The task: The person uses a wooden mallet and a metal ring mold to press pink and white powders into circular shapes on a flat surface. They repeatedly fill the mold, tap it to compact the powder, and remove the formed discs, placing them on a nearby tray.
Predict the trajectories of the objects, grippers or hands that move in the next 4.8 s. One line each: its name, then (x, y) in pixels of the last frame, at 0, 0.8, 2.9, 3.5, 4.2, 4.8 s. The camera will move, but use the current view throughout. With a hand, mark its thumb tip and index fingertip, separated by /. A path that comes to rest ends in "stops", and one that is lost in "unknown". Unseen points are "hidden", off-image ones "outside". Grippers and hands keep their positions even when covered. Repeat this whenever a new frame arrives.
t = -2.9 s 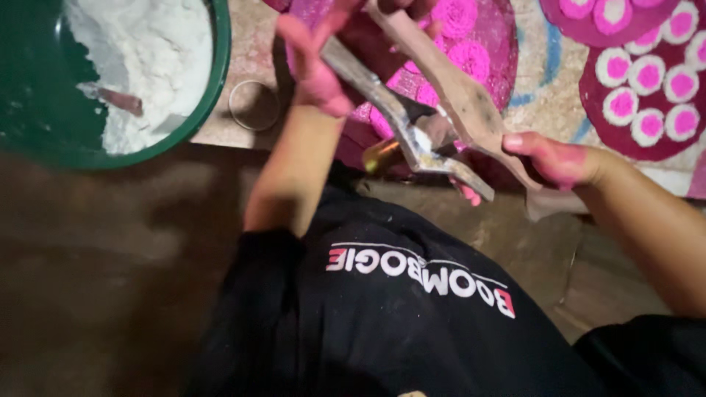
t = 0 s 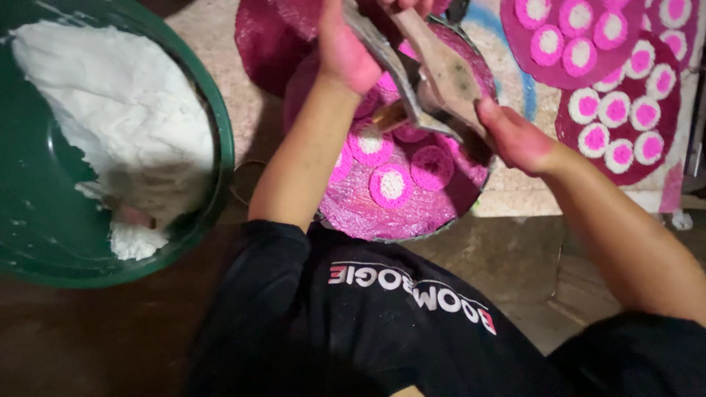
wooden hinged dough press: (432, 83) (431, 89) (472, 48) (436, 25) (418, 10) (428, 6)
right hand: (483, 100)/(461, 135) (469, 118)/(461, 134) (498, 73)/(496, 84) (468, 46)/(457, 55) (447, 36)/(449, 39) (456, 46)/(448, 54)

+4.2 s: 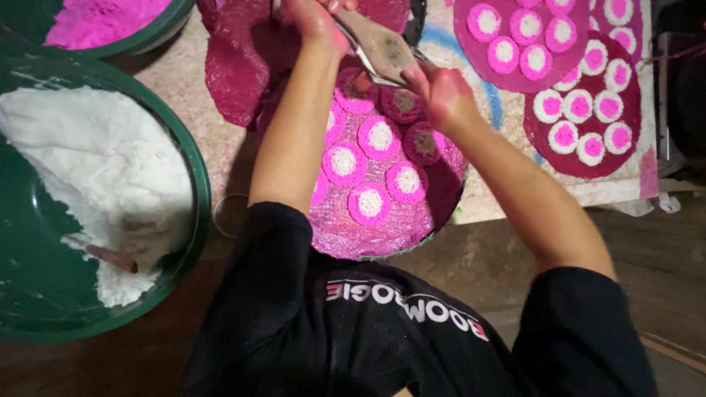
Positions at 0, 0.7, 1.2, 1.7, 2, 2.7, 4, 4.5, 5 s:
wooden hinged dough press: (378, 50) (387, 47) (397, 159) outside outside outside outside outside outside
wooden dough spatula: (106, 256) (106, 256) (106, 256) (106, 256) (106, 256) hidden outside outside outside
left hand: outside/(317, 2) (328, 44)/(336, 68) (462, 197)/(459, 176) outside outside outside outside outside outside
right hand: (407, 73)/(411, 73) (417, 81)/(412, 86) (461, 210)/(489, 168) outside (143, 378)/(142, 366) (3, 272)/outside outside outside outside

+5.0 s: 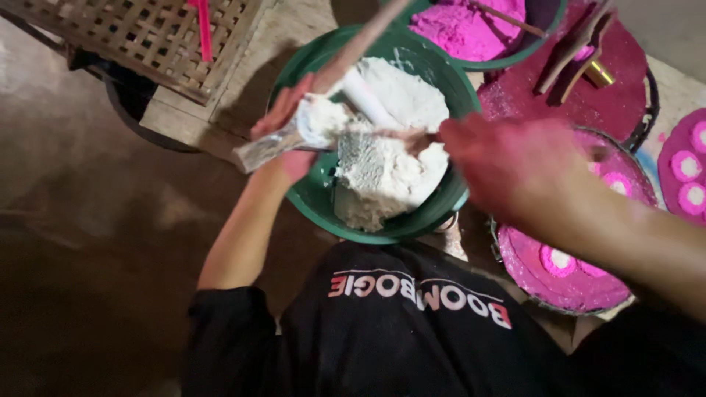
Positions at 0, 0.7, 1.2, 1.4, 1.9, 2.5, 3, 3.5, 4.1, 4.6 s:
wooden hinged dough press: (314, 116) (290, 86) (287, 75) (306, 77) (307, 76) (314, 100) (328, 123) (274, 103) (503, 253) (665, 265)
wooden dough spatula: (406, 136) (400, 108) (381, 151) (376, 123) (377, 122) (409, 126) (423, 115) (425, 133) (406, 165) (406, 165)
left hand: (343, 129)/(329, 82) (319, 97)/(302, 63) (316, 77)/(286, 24) (322, 73)/(285, 21) (327, 69)/outside (318, 94)/(292, 21) (357, 127)/(309, 34) (315, 148)/(306, 98) (474, 249)/(480, 222) (680, 296)/(676, 270)
right hand: (462, 149)/(452, 142) (442, 141)/(418, 116) (391, 159)/(380, 136) (386, 140)/(381, 113) (382, 144)/(375, 121) (420, 133)/(404, 126) (433, 113)/(426, 115) (434, 139)/(433, 114) (597, 303)/(646, 296) outside/(681, 278)

